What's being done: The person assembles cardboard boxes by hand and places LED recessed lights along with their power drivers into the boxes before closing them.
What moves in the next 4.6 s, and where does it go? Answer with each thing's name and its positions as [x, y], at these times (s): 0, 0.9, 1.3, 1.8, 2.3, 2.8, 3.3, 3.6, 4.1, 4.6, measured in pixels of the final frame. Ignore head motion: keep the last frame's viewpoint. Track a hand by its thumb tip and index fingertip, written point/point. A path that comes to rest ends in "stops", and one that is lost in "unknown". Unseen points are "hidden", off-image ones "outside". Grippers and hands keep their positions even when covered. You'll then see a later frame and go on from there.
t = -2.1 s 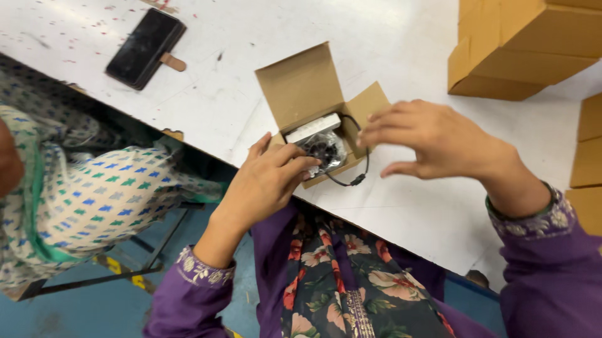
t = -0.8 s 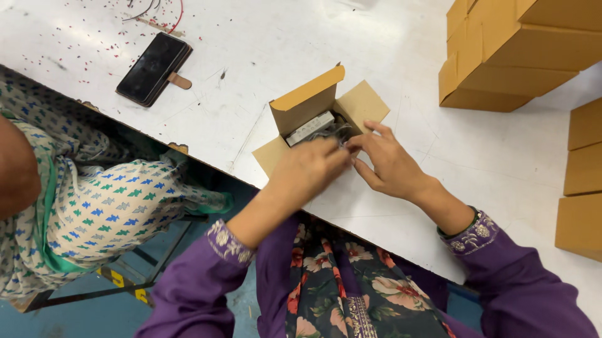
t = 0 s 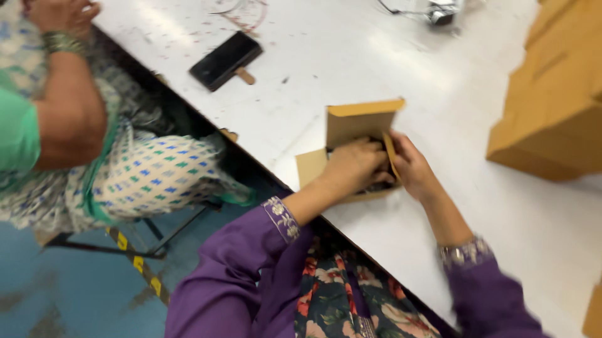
small brown cardboard box: [359, 164] [366, 183] [361, 183] [355, 187] [362, 189] [354, 192] [361, 190] [437, 224] outside outside
LED recessed light in plastic bag: [364, 181] [353, 189] [352, 196] [346, 193] hidden hidden hidden hidden hidden hidden
left hand: [390, 180]/[382, 164] [344, 207]/[331, 196] [332, 202]/[333, 194] [292, 164]/[302, 141] [345, 190]/[347, 181] [343, 227]/[346, 214] [360, 225]/[355, 199] [423, 273]/[422, 236] [409, 231]/[410, 206] [408, 235]/[410, 219]
right hand: [397, 155]/[384, 130] [377, 192]/[394, 148] [373, 194]/[387, 149] [372, 188]/[383, 152] [379, 184]/[387, 157] [383, 220]/[380, 206] [365, 243]/[390, 207] [411, 259]/[482, 238] outside outside

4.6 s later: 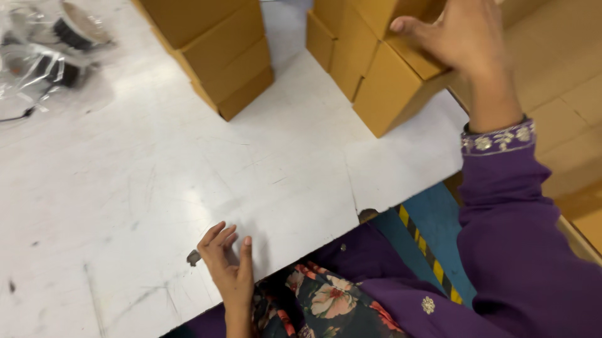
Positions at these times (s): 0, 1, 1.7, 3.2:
small brown cardboard box: hidden hidden [206, 209] [207, 239]
left hand: [247, 237]/[233, 226] [250, 228]/[243, 221] [188, 291]/[152, 282] [222, 277]/[205, 284]
right hand: [415, 22]/[447, 0] outside [232, 221]/[190, 160] [239, 253]/[167, 232]

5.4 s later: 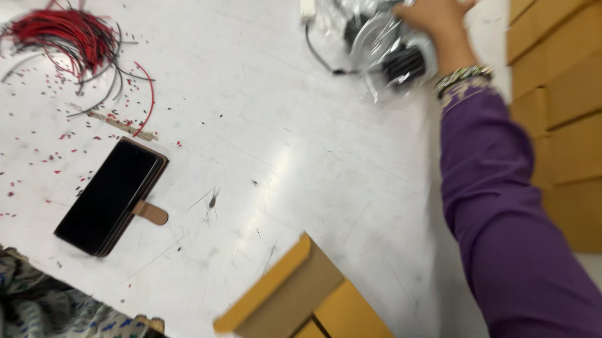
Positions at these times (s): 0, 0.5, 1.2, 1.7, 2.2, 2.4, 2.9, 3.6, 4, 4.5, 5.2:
small brown cardboard box: [315, 310] [348, 315] [359, 333] [357, 337] [341, 327] [352, 331] [352, 327] outside [345, 329] outside outside
LED recessed light in plastic bag: hidden hidden [502, 282] [502, 282] [452, 230] [482, 213] outside outside [484, 300] outside [443, 301]
LED recessed light in plastic bag: [374, 39] [386, 154] [429, 280] stops
LED recessed light in plastic bag: [406, 64] [418, 181] [459, 302] stops
LED recessed light in plastic bag: hidden [480, 134] [550, 269] [541, 265] [533, 261] stops
white LED power driver: [308, 9] [356, 100] [341, 164] stops
left hand: [303, 311]/[286, 293] outside/[320, 333] outside outside outside outside outside outside outside/[346, 315] outside outside
right hand: [390, 28]/[400, 2] [417, 138]/[436, 108] [498, 321]/[513, 279] [462, 244]/[467, 211] [415, 213]/[416, 192] [443, 176]/[445, 149] outside outside/[382, 307] [535, 268]/[468, 227] [504, 302]/[435, 261] [482, 278]/[433, 250]

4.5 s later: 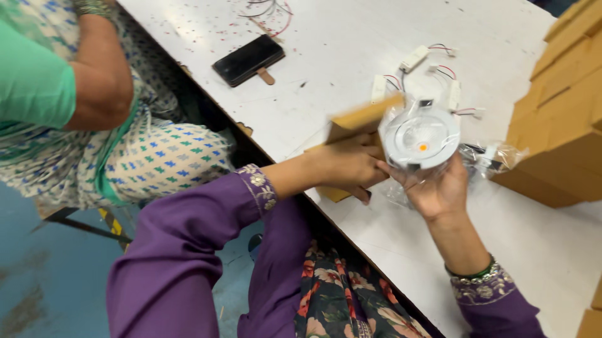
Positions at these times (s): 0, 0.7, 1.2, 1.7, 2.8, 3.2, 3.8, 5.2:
small brown cardboard box: [350, 160] [362, 160] [348, 146] [348, 158] [363, 157] [363, 157] [357, 157] [357, 168]
LED recessed light in plastic bag: [421, 139] [422, 152] [447, 146] [369, 139] [369, 166] [371, 165] [360, 164] [360, 176]
white LED power driver: [465, 100] [465, 100] [465, 100] [465, 100] [465, 100] [443, 142] [439, 109] [381, 120]
left hand: [365, 204]/[367, 179] [336, 182]/[324, 163] [359, 175]/[373, 145] [371, 197]/[403, 184] [356, 190]/[359, 177] [364, 199]/[370, 174] [369, 206]/[374, 154] [362, 192]/[357, 162]
right hand: [456, 139]/[425, 125] [450, 149]/[425, 141] [484, 144]/[456, 128] [370, 149]/[375, 116] [449, 157]/[446, 136] [450, 145]/[455, 129] [433, 104]/[455, 82] [378, 135]/[378, 116]

